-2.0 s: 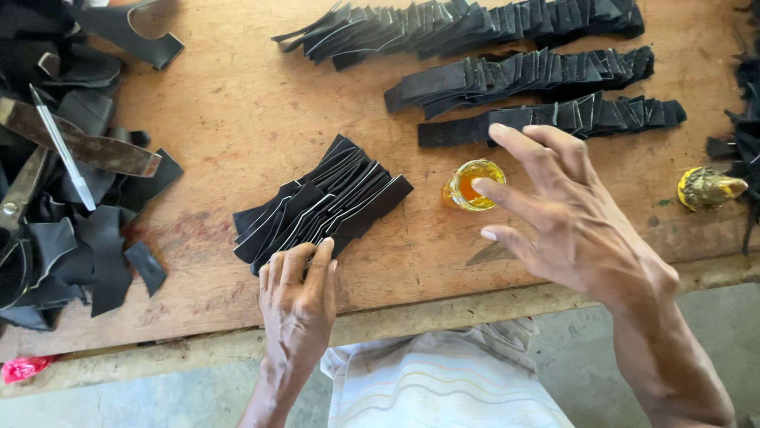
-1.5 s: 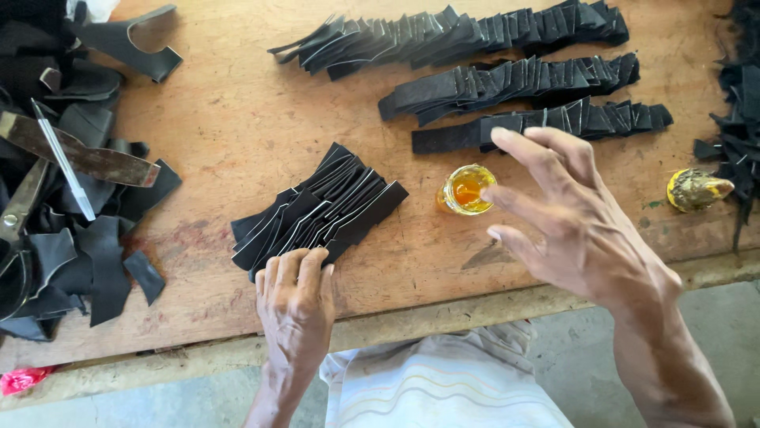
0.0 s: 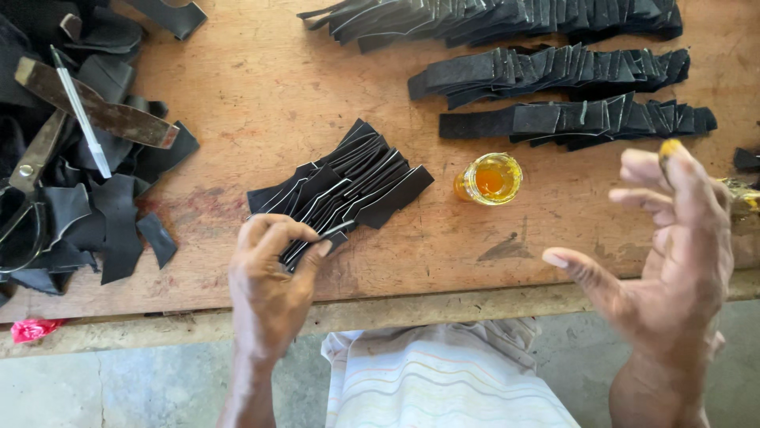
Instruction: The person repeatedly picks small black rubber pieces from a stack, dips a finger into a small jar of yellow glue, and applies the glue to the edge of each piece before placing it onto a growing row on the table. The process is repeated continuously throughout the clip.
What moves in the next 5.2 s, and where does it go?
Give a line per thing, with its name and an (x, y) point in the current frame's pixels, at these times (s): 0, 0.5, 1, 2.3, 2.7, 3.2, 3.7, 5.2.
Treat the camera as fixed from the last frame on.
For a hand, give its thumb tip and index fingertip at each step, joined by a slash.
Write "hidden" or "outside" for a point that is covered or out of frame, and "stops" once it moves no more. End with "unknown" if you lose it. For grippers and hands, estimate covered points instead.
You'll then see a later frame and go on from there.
black rubber strip: (313, 240) (375, 235) (389, 236) (402, 126) (442, 85) (452, 77) stops
left hand: (324, 246)/(312, 238) (393, 240)/(397, 218) (409, 236)/(401, 210) (414, 150)/(399, 131) (460, 108)/(455, 80) (398, 204)/(400, 192) (390, 224)/(386, 197) (429, 218)/(422, 188)
right hand: (555, 259)/(666, 159) (445, 323)/(445, 223) (430, 321)/(430, 229) (486, 312)/(487, 253) (546, 277)/(571, 214) (519, 258)/(519, 199) (486, 233)/(484, 185) (450, 284)/(463, 201)

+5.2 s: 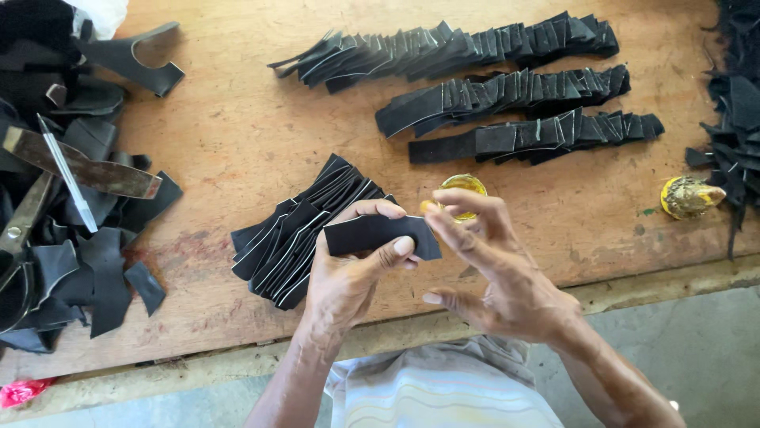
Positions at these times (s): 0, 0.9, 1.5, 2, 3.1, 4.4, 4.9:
black rubber strip: (380, 235) (340, 168) (393, 113) stops
black rubber strip: hidden hidden hidden hidden (303, 293) (378, 251) (367, 173)
left hand: (404, 242)/(396, 213) (325, 176)/(360, 151) (402, 131)/(419, 111) (396, 133)/(405, 107) (321, 295)/(318, 279) (395, 259)/(399, 240) (383, 191)/(372, 176)
right hand: (432, 303)/(433, 222) (490, 298)/(496, 245) (548, 267)/(581, 212) (496, 280)/(491, 214) (488, 252)/(484, 213) (417, 318)/(412, 234) (468, 321)/(465, 260)

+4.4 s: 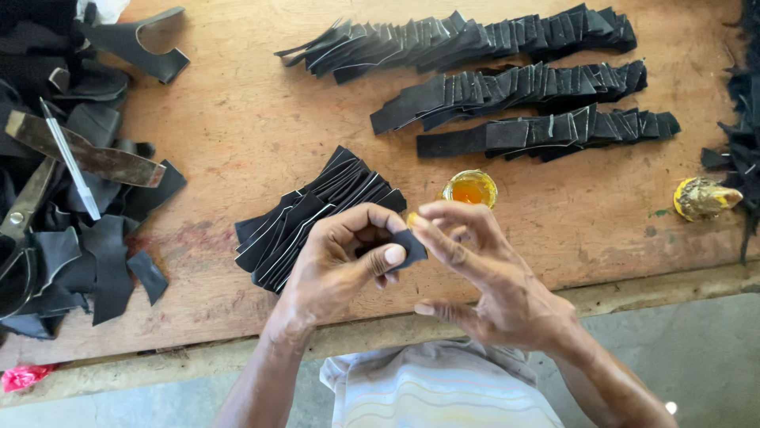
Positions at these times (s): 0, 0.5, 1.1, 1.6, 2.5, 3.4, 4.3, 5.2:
black rubber strip: (385, 246) (375, 165) (401, 108) (409, 101) (409, 101) (409, 101) (409, 101) hidden
black rubber strip: hidden hidden hidden hidden (366, 223) (391, 215) (370, 201) (388, 106)
left hand: (401, 254)/(405, 235) (390, 185)/(379, 169) (411, 129)/(416, 109) (371, 240)/(369, 206) (367, 229)/(346, 197) (391, 224)/(386, 200) (364, 206)/(369, 188) (374, 126)/(367, 103)
right hand: (422, 314)/(419, 229) (474, 319)/(472, 257) (531, 277)/(541, 219) (485, 258)/(478, 203) (516, 270)/(516, 219) (437, 319)/(448, 231) (442, 293)/(446, 240) (643, 214)/(578, 179)

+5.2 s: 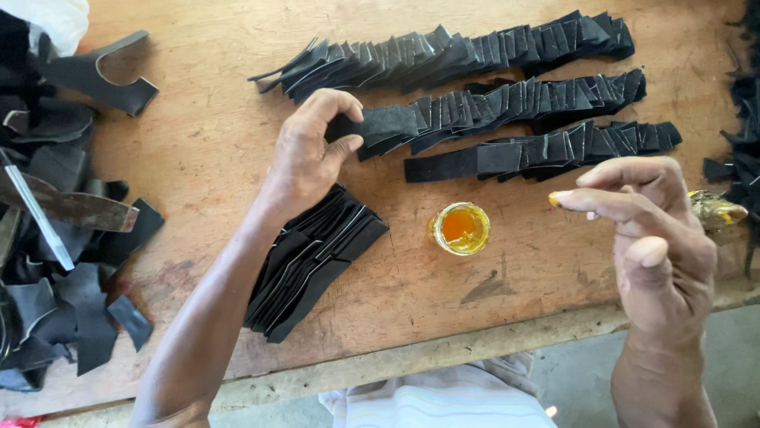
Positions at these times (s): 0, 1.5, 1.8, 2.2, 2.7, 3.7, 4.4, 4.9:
black rubber strip: hidden (311, 297) (302, 289) (345, 270) (379, 285) (362, 277) (367, 127) (367, 128)
left hand: (360, 142)/(351, 120) (331, 291)/(328, 274) (312, 279)/(314, 261) (367, 266)/(364, 246) (401, 278)/(402, 259) (379, 264)/(375, 247) (399, 152)/(377, 124) (385, 149)/(375, 121)
right hand: (646, 252)/(576, 203) (485, 259)/(479, 216) (505, 286)/(524, 226) (434, 249)/(475, 155) (428, 353)/(423, 262) (424, 333)/(416, 277) (505, 294)/(520, 233) (521, 279)/(554, 208)

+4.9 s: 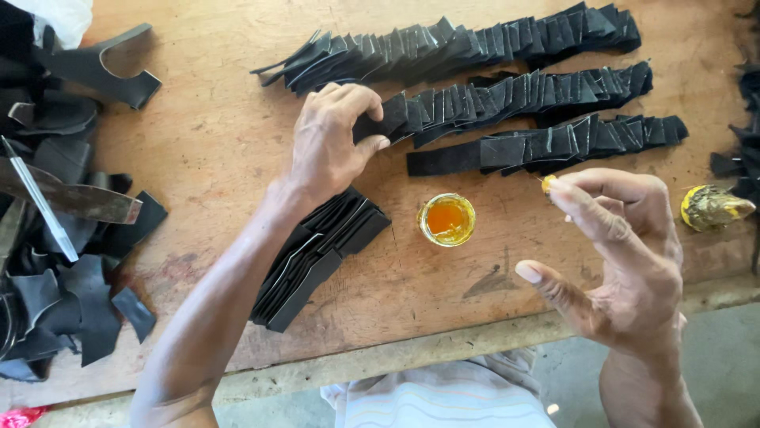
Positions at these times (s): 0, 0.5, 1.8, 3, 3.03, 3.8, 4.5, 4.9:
black rubber strip: hidden hidden (325, 250) (375, 243) (375, 244) (371, 229) (346, 157) (363, 120)
left hand: (388, 144)/(377, 116) (358, 223)/(384, 196) (347, 236)/(336, 227) (386, 248)/(380, 223) (386, 247)/(380, 222) (380, 234)/(372, 211) (362, 163)/(349, 154) (381, 131)/(379, 114)
right hand: (524, 273)/(557, 201) (488, 278)/(483, 213) (497, 277)/(498, 242) (415, 311)/(416, 235) (414, 311)/(414, 238) (422, 332)/(415, 264) (461, 310)/(462, 255) (554, 291)/(607, 234)

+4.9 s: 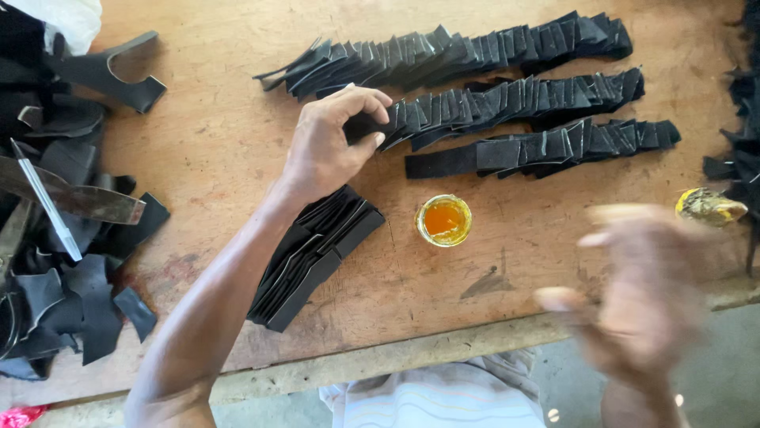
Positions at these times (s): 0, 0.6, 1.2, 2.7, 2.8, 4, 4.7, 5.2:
black rubber strip: hidden hidden (308, 270) (365, 270) (373, 274) (353, 128) (345, 125) (345, 125)
left hand: (380, 135)/(378, 119) (324, 263)/(325, 242) (329, 278)/(324, 257) (373, 263)/(377, 255) (379, 267)/(384, 260) (377, 150)/(362, 130) (343, 241)/(369, 195) (362, 245)/(376, 210)
right hand: (549, 292)/(600, 235) (454, 258)/(442, 210) (479, 264)/(476, 223) (421, 345)/(404, 294) (419, 341)/(408, 280) (517, 276)/(518, 205) (467, 275)/(452, 221) (455, 260)/(447, 211)

